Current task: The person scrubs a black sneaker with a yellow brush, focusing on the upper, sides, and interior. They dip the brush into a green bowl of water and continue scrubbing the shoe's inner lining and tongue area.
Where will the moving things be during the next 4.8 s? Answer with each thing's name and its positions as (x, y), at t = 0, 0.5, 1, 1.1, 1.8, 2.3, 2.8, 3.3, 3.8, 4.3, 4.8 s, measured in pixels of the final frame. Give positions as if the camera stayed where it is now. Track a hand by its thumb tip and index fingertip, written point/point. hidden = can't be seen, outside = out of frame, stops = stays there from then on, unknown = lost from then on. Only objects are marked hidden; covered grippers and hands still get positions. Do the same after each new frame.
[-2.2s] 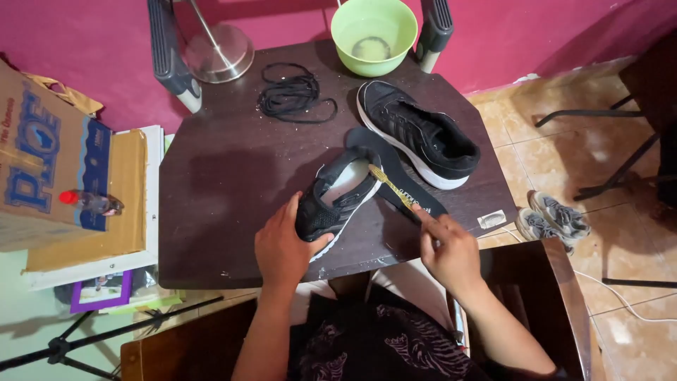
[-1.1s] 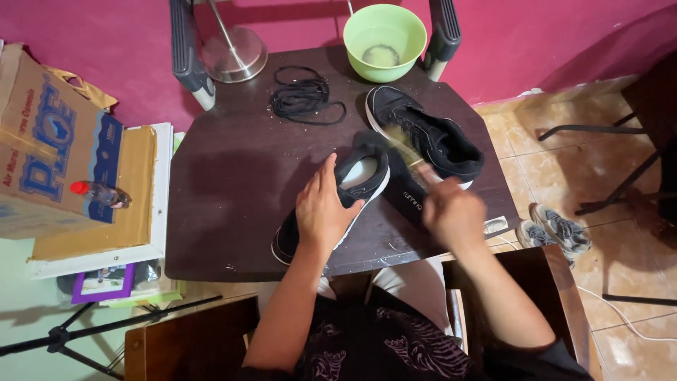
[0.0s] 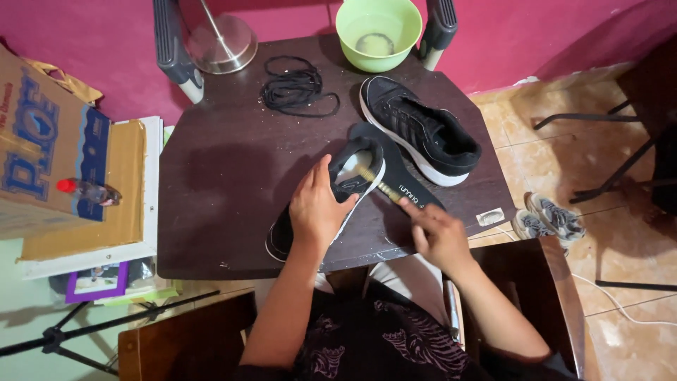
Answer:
black sneaker with white sole: (327, 199) (327, 198) (325, 200) (326, 199) (326, 201) (329, 199) (316, 184) (318, 186) (319, 189) stops
yellow brush: (383, 187) (404, 147) (389, 164) (396, 157) (385, 173) (389, 193) (371, 181) (360, 187) (354, 182) (355, 185) (358, 192)
left hand: (353, 200)/(326, 158) (353, 199)/(327, 158) (353, 199)/(329, 157) (354, 199)/(329, 157) (355, 199)/(329, 156) (338, 196)/(320, 152) (317, 168)/(302, 139) (317, 167)/(306, 137) (303, 151)/(311, 138) (320, 160)/(310, 139) (316, 161)/(315, 144)
right hand: (417, 222)/(403, 210) (424, 188)/(414, 171) (417, 207)/(405, 186) (422, 202)/(411, 180) (414, 213)/(403, 195) (410, 231)/(403, 211) (398, 218)/(387, 199) (391, 223)/(378, 209) (399, 214)/(379, 200) (400, 213)/(379, 197) (401, 221)/(381, 205)

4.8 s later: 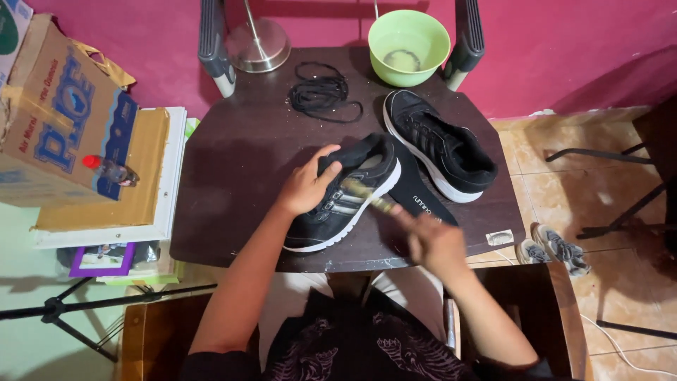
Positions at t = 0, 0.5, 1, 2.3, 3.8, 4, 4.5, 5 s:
black sneaker with white sole: (341, 195) (341, 195) (340, 190) (339, 188) (323, 178) (327, 182) (334, 196) (334, 187)
yellow brush: (373, 199) (384, 193) (392, 186) (393, 182) (434, 179) (450, 136) (419, 59) (430, 63)
left hand: (339, 163)/(338, 148) (338, 159)/(338, 146) (336, 153)/(334, 141) (340, 158)/(332, 139) (322, 158)/(311, 149) (325, 170)/(316, 155) (350, 184)/(328, 158) (341, 173)/(324, 157)
right hand: (412, 232)/(395, 214) (418, 227)/(403, 207) (414, 224)/(406, 205) (410, 227)/(404, 207) (442, 226)/(442, 197) (465, 188)/(460, 153) (432, 71)/(429, 62) (448, 88)/(437, 70)

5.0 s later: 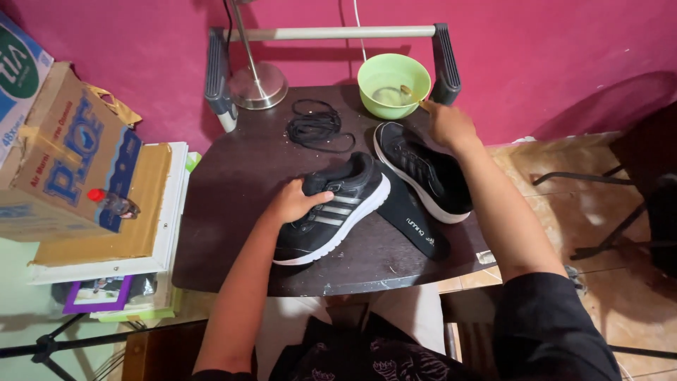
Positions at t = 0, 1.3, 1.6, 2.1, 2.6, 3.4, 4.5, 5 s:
yellow brush: (415, 97) (381, 201) (372, 208) (377, 203) (378, 199) (370, 224) (380, 199) (392, 191)
left hand: (339, 197)/(322, 184) (334, 189)/(324, 181) (331, 187)/(321, 179) (330, 187)/(320, 179) (334, 190)/(322, 181) (340, 198)/(327, 184) (337, 186)/(326, 184) (330, 183)/(322, 181)
right hand: (432, 119)/(422, 103) (399, 247)/(391, 221) (389, 252)/(379, 231) (392, 247)/(381, 222) (399, 247)/(388, 225) (401, 268)/(386, 248) (400, 235)/(388, 222) (406, 233)/(400, 213)

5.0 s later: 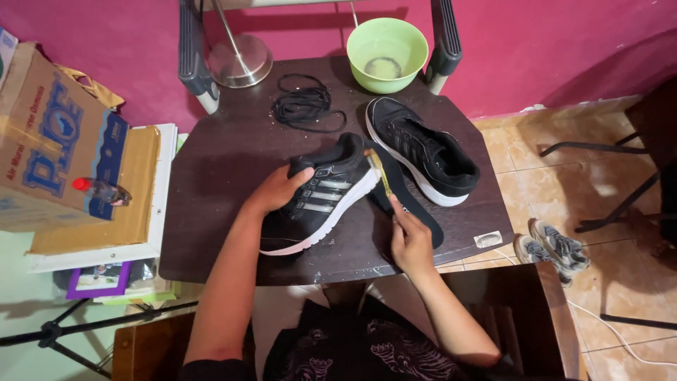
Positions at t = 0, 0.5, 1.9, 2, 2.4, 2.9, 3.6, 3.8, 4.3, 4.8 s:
black sneaker with white sole: (319, 196) (317, 194) (315, 215) stops
yellow brush: (382, 176) (376, 186) (370, 173) (366, 179) (362, 176) (363, 194) (366, 186) (385, 155) (372, 166) (350, 164)
left hand: (314, 169)/(308, 166) (312, 166)/(307, 165) (326, 217)/(298, 182) (319, 216)/(289, 182) (324, 215)/(294, 182) (324, 217)/(296, 183) (318, 217)/(293, 189) (318, 216)/(292, 189) (316, 217)/(292, 193) (317, 215)/(293, 195)
right hand: (398, 220)/(390, 199) (393, 236)/(385, 212) (388, 218)/(380, 194) (384, 223)/(376, 200) (373, 222)/(367, 196) (375, 248)/(369, 221) (396, 236)/(381, 213) (406, 209)/(395, 180) (396, 211)/(381, 196) (386, 206)/(367, 182)

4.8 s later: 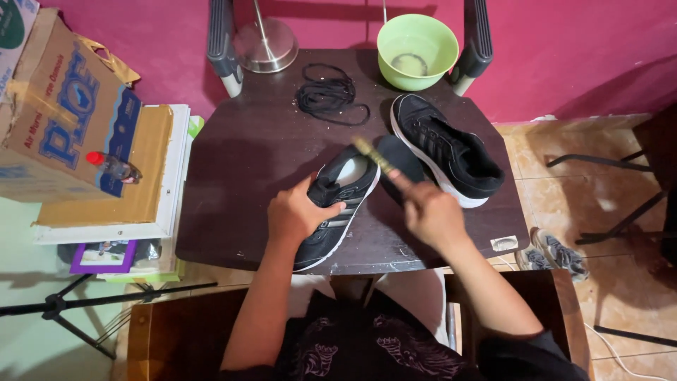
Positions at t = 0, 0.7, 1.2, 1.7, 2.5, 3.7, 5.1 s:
yellow brush: (377, 159) (371, 164) (396, 186) (400, 195) (407, 185) (392, 182) (391, 192)
left hand: (339, 208)/(316, 185) (345, 220)/(317, 174) (352, 230)/(338, 186) (353, 234)/(357, 188) (356, 234)/(353, 186) (349, 227)/(349, 181) (351, 228)/(344, 179)
right hand: (410, 204)/(393, 178) (408, 204)/(395, 193) (411, 224)/(414, 210) (423, 223)/(423, 225) (441, 213)/(422, 201) (416, 194)/(412, 198) (415, 198)/(411, 203)

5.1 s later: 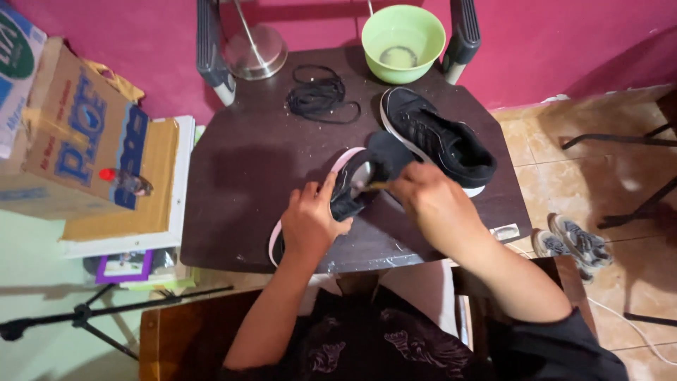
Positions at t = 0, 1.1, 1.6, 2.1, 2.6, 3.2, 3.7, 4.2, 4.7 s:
black sneaker with white sole: (327, 206) (332, 208) (334, 208) (332, 207) (312, 191) (307, 192) (308, 194) (300, 196) (307, 192)
yellow brush: (374, 186) (402, 204) (395, 201) (419, 182) (442, 153) (412, 57) (427, 40) (425, 28) (427, 31)
left hand: (345, 224)/(333, 176) (350, 230)/(345, 185) (351, 226)/(345, 184) (349, 223)/(337, 178) (301, 207)/(322, 154) (334, 190)/(316, 179) (267, 173)/(268, 168) (275, 171)/(257, 149) (291, 187)/(264, 156)
right hand: (398, 190)/(396, 196) (429, 231)/(435, 234) (414, 231)/(424, 225) (439, 202)/(445, 208) (469, 178)/(463, 166) (425, 61)/(423, 57) (450, 63)/(441, 52) (449, 63)/(441, 44) (449, 66)/(442, 47)

